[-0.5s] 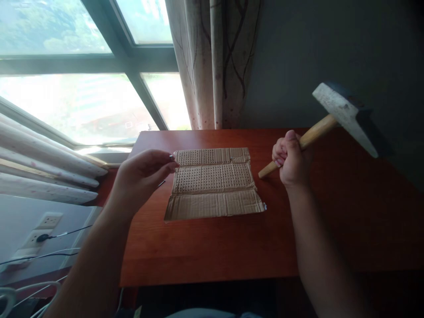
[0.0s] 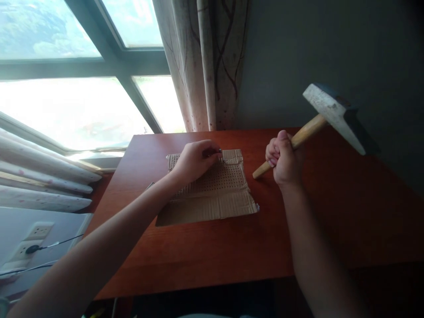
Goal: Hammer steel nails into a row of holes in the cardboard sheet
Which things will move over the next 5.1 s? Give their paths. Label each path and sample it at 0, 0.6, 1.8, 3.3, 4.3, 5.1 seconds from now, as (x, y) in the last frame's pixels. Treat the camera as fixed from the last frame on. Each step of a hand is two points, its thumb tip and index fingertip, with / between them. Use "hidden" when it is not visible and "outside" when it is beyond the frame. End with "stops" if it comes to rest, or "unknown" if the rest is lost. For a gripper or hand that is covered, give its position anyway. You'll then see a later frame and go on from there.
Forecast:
hammer with wooden handle: (311, 127) (310, 127) (311, 127) (244, 137) (241, 145) (237, 149)
steel nail: (219, 153) (220, 152) (221, 155) (223, 157) (223, 159) (222, 162)
left hand: (220, 156)/(219, 155) (220, 155)/(220, 155) (219, 157)/(220, 157) (220, 158)/(223, 158) (219, 162)/(222, 160) (219, 181)/(219, 168)
right hand: (286, 131)/(282, 154) (281, 130)/(280, 154) (284, 130)/(281, 154) (247, 150)/(270, 162) (250, 157)/(265, 167) (245, 159)/(261, 169)

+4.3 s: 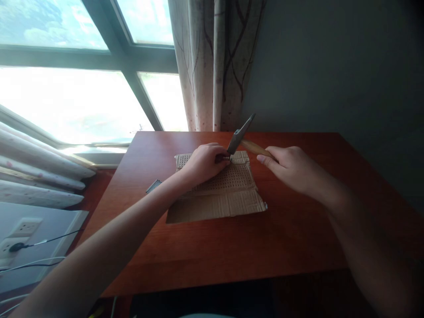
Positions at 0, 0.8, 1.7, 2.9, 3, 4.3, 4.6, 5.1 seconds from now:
hammer with wooden handle: (250, 146) (247, 150) (247, 151) (286, 128) (300, 127) (323, 137) (322, 138) (325, 138)
left hand: (226, 162)/(229, 159) (227, 179)/(227, 167) (226, 179)/(227, 167) (226, 180)/(227, 167) (226, 179)/(227, 167) (157, 188)/(156, 187) (158, 187)/(157, 188) (162, 196)/(161, 197)
right hand: (258, 157)/(274, 168) (254, 160)/(269, 169) (254, 161)/(266, 171) (268, 140)/(277, 154) (273, 131)/(278, 150) (291, 138)/(291, 159) stops

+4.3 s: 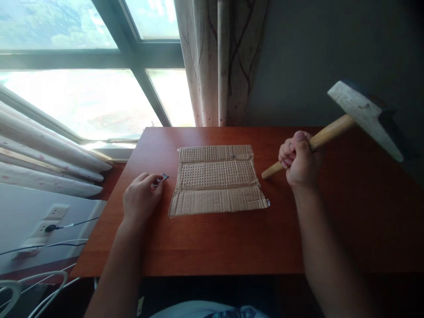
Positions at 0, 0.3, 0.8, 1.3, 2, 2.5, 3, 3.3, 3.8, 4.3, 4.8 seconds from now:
hammer with wooden handle: (335, 129) (333, 130) (337, 130) (336, 130) (338, 128) (338, 128) (338, 128) (339, 128) (338, 129) (272, 132) (253, 139)
steel nail: hidden hidden (167, 187) (191, 148) (229, 149) (229, 149) stops
left hand: (163, 181)/(162, 180) (164, 180)/(163, 181) (167, 189)/(166, 190) (192, 155)/(187, 149) (229, 151)/(229, 150) stops
right hand: (297, 131)/(298, 154) (295, 133)/(296, 156) (297, 132)/(298, 156) (298, 132)/(298, 155) (299, 131)/(299, 154) (299, 131)/(299, 154) (302, 131)/(300, 154) (299, 131)/(298, 154) (296, 131)/(297, 154) (268, 144)/(277, 156) (259, 150)/(277, 161)

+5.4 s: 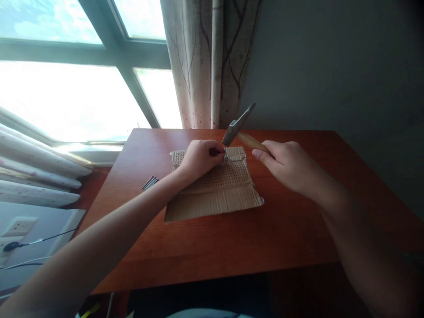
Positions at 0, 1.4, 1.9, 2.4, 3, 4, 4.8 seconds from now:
hammer with wooden handle: (249, 140) (244, 149) (246, 146) (239, 150) (238, 151) (301, 126) (307, 133)
left hand: (222, 155)/(224, 155) (220, 156)/(222, 157) (222, 176)/(225, 162) (222, 176)/(224, 160) (222, 176)/(224, 160) (222, 176)/(224, 160) (147, 183)/(146, 179)
right hand: (253, 152)/(270, 163) (249, 158)/(261, 168) (251, 156)/(266, 167) (246, 158)/(258, 168) (244, 160)/(253, 169) (275, 125)/(275, 146) (281, 133)/(282, 154)

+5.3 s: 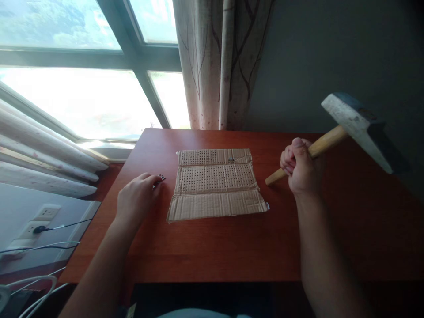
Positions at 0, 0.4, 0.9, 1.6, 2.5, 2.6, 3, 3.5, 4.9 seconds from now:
steel nail: hidden hidden (161, 187) (216, 151) (226, 153) stops
left hand: (162, 182)/(160, 182) (162, 182)/(160, 183) (163, 189)/(160, 191) (218, 156)/(215, 155) (227, 155)/(226, 155) stops
right hand: (295, 138)/(295, 159) (295, 139)/(295, 160) (295, 139)/(293, 160) (307, 140)/(300, 162) (306, 140)/(299, 164) (305, 140)/(299, 164) (305, 140)/(298, 164) stops

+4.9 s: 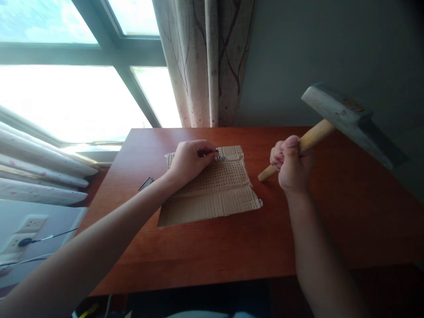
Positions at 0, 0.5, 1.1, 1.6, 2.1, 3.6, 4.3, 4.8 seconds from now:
hammer with wooden handle: (318, 133) (309, 133) (246, 137) (240, 138) (238, 143) (240, 143) (236, 150) (265, 128)
left hand: (218, 155)/(217, 155) (216, 156)/(218, 156) (215, 154)/(218, 155) (215, 155)/(218, 155) (215, 156)/(218, 156) (213, 173)/(216, 163) stops
right hand: (292, 137)/(288, 161) (285, 138)/(284, 158) (248, 148)/(269, 158) (243, 150)/(261, 159) (243, 155)/(257, 163) (244, 154)/(261, 163) (239, 159)/(252, 167) (254, 139)/(267, 153)

